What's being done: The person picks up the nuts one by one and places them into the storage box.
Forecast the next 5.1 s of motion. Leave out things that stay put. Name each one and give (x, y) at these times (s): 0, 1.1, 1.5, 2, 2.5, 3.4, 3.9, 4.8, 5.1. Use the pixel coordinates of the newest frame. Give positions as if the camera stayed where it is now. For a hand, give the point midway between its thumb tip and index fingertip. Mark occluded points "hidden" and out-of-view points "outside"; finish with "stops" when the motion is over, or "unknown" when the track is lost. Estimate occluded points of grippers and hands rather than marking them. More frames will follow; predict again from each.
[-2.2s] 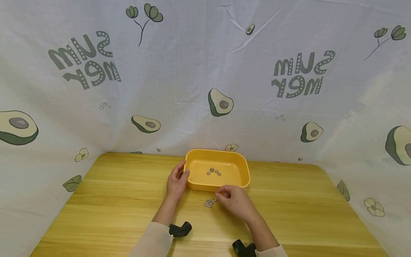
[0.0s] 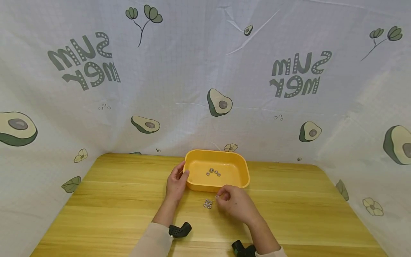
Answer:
small metal nut: (217, 196) (224, 185) (221, 177) (216, 171) (211, 171) (209, 177) stops
right hand: (224, 201) (231, 188) (229, 181) (224, 173) (220, 174) (216, 177) (216, 176) (219, 183) (217, 194)

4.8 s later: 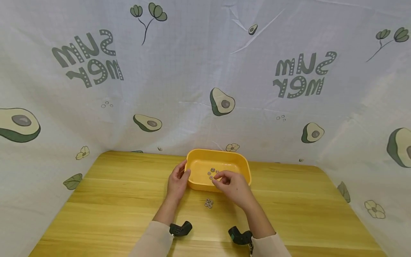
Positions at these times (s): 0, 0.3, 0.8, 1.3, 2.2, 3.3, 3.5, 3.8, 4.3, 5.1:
small metal nut: (211, 202) (211, 202) (211, 202) (210, 203) (210, 202) (215, 191) (216, 188) (216, 180) (216, 172) (215, 177)
right hand: (221, 183) (219, 194) (217, 205) (217, 207) (217, 206) (223, 196) (223, 192) (224, 184) (223, 175) (223, 179)

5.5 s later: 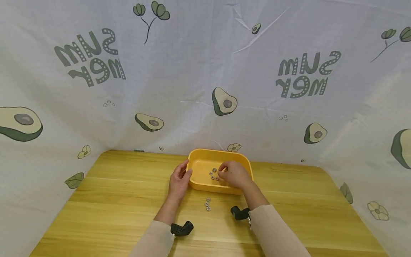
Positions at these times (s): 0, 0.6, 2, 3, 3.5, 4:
right hand: (226, 175) (222, 178) (215, 212) (215, 214) (214, 213) (217, 206)

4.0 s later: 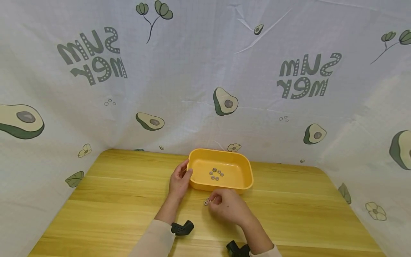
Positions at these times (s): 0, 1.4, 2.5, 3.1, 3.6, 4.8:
small metal nut: (210, 202) (222, 176) stops
right hand: (217, 206) (230, 178) (229, 174) (222, 187) (217, 202) (219, 200)

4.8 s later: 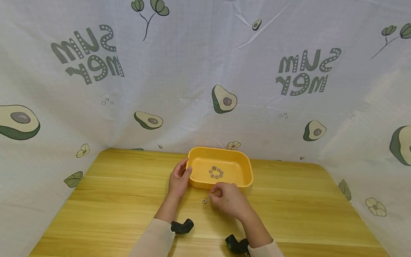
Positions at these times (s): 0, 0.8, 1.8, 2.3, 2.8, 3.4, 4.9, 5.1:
small metal nut: (210, 195) (222, 166) stops
right hand: (218, 198) (230, 169) (231, 167) (230, 164) (222, 169) (211, 197) (211, 206) (211, 206)

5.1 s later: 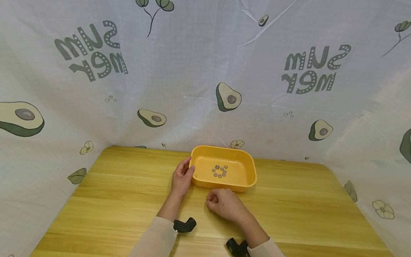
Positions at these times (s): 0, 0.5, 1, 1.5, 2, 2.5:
small metal nut: (207, 201) (213, 193) (228, 177) (228, 166) stops
right hand: (214, 205) (220, 198) (236, 181) (237, 167) (238, 169) (237, 163)

